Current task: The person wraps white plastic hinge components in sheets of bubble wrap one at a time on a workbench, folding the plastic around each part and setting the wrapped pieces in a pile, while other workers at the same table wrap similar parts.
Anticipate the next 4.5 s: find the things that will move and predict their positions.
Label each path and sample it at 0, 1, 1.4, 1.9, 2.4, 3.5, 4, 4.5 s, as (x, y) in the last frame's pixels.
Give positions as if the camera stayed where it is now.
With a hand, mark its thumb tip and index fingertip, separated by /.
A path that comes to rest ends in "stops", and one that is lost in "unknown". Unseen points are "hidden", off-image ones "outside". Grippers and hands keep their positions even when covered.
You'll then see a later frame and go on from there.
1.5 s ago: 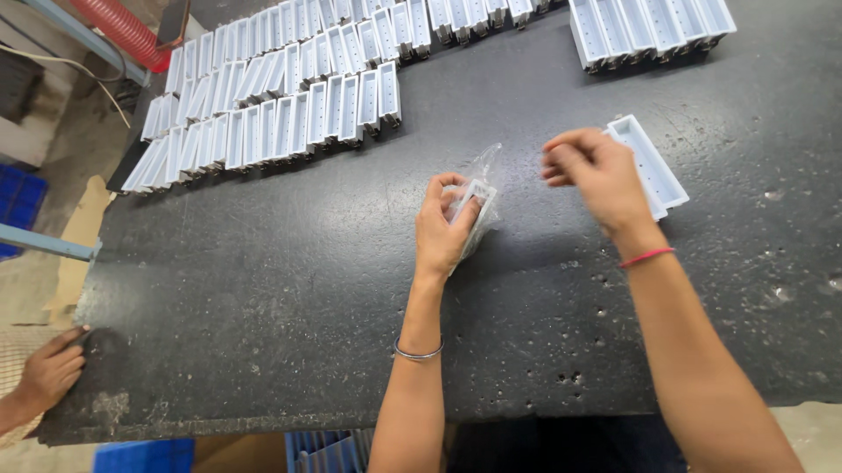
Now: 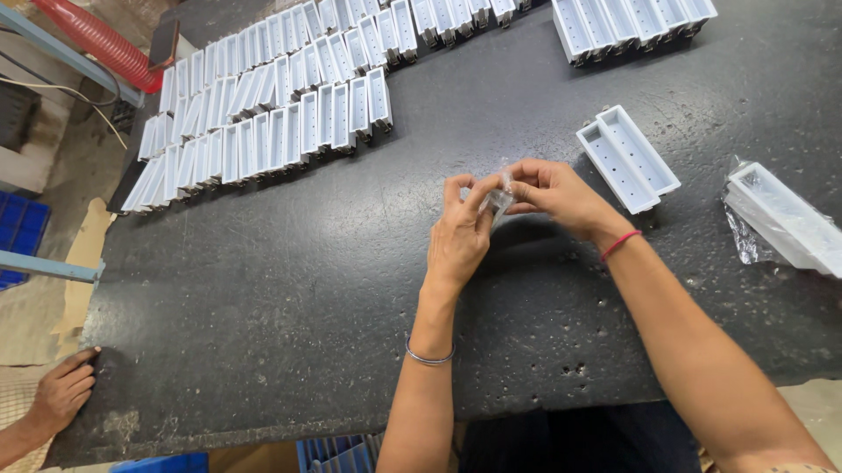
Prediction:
plastic-wrapped white hinge part: (489, 202) (497, 203) (496, 202) (497, 201) (497, 199) (197, 313) stops
plastic-wrapped white hinge part: (787, 219) (787, 219) (787, 219) (787, 219) (787, 219) (793, 260) (363, 285) (244, 308)
left hand: (490, 205)/(498, 178) (492, 208)/(494, 177) (489, 205)/(491, 178) (493, 209)/(494, 179) (492, 206)/(495, 183) (365, 263)/(340, 227) (379, 289)/(341, 260) (318, 241)/(305, 217)
right hand: (513, 179)/(499, 184) (505, 187)/(493, 186) (516, 187)/(496, 181) (515, 188)/(499, 186) (515, 194)/(497, 177) (780, 285)/(794, 248) (529, 398)/(506, 356) outside/(747, 449)

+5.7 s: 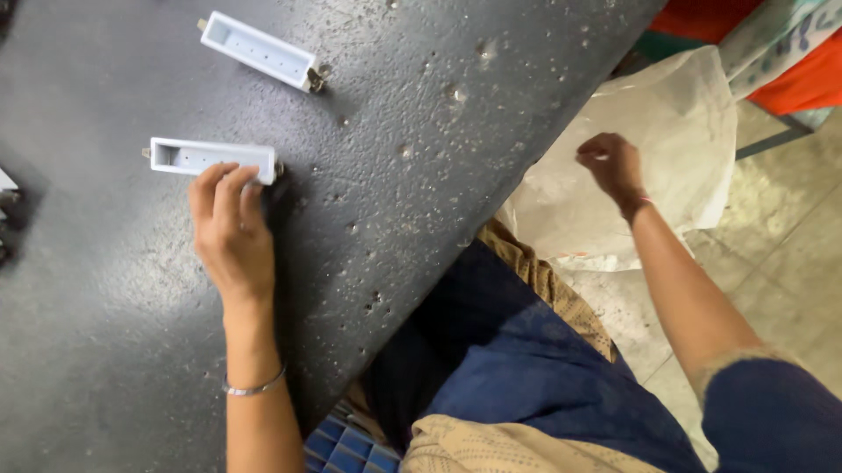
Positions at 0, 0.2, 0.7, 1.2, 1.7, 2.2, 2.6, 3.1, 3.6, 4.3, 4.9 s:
white plastic hinge part: (213, 160) (208, 156) (183, 173) (190, 174) (108, 218) (108, 218) (108, 218) (108, 218) (108, 218) (108, 218) (216, 140)
clear plastic wrap sheet: hidden hidden hidden hidden (473, 180) (127, 186) (106, 180) (99, 181) (117, 196) (109, 202) (97, 307)
left hand: (250, 188)/(248, 175) (252, 176)/(249, 165) (234, 197)/(231, 172) (230, 200)/(224, 173) (173, 192)/(151, 158) (50, 225)/(39, 193) (10, 242)/outside (76, 237)/outside (57, 242)/outside (70, 245)/(97, 270) (161, 234)/(57, 209)
right hand: (567, 153)/(571, 146) (622, 145)/(620, 136) (694, 21)/(688, 19) (624, 153)/(621, 140) (500, 73)/(505, 74) (80, 78)/(86, 74) (112, 58)/(130, 58) (141, 86)/(148, 85) (162, 192)/(102, 126) (133, 201)/(88, 127) (265, 150)/(248, 91)

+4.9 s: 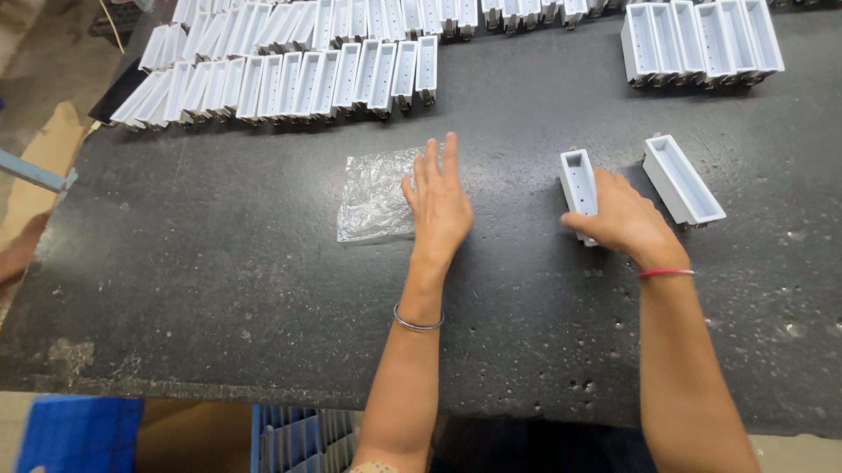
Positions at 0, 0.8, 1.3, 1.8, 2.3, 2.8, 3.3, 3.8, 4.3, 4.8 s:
white plastic hinge part: (580, 194) (505, 167) (498, 163) (491, 168) (503, 189) (477, 261) (488, 220) (516, 259) (528, 197) (507, 230)
clear plastic wrap sheet: (385, 194) (474, 171) (483, 168) (503, 166) (512, 181) (485, 264) (483, 207) (486, 251) (514, 163) (495, 209)
left hand: (460, 196)/(443, 134) (531, 188)/(534, 165) (512, 211)/(496, 193) (540, 210)/(533, 195) (521, 200)/(509, 163) (510, 229)/(497, 213) (474, 165)/(473, 163) (473, 200)/(470, 164) (447, 185)/(449, 158) (486, 172)/(479, 166)
right hand: (571, 218)/(595, 179) (528, 192)/(511, 180) (514, 193)/(522, 180) (539, 230)/(521, 210) (519, 221)/(511, 207) (518, 212)/(513, 206) (500, 215)/(492, 191) (512, 238)/(494, 219) (541, 184)/(528, 168) (518, 216)/(503, 190)

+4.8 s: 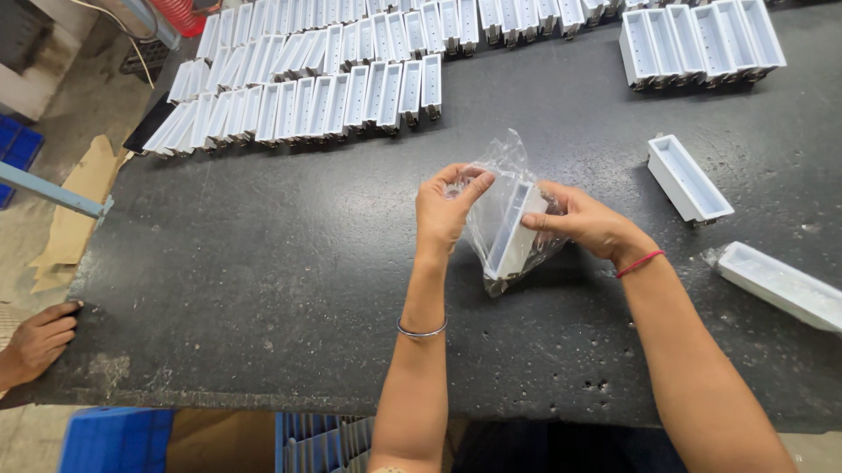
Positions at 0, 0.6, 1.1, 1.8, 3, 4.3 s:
white plastic hinge part: (514, 233) (528, 221) (524, 238) (521, 217) (527, 205) (535, 212)
clear plastic wrap sheet: (504, 214) (533, 206) (529, 224) (532, 207) (535, 201) (539, 215)
left hand: (493, 179)/(486, 174) (522, 200)/(515, 172) (531, 208)/(508, 163) (531, 204)/(519, 177) (525, 207)/(538, 174) (531, 212)/(544, 188)
right hand: (526, 220)/(511, 196) (539, 209)/(526, 183) (538, 228)/(520, 199) (577, 156)/(572, 159) (547, 179)/(534, 178) (553, 181)/(539, 191)

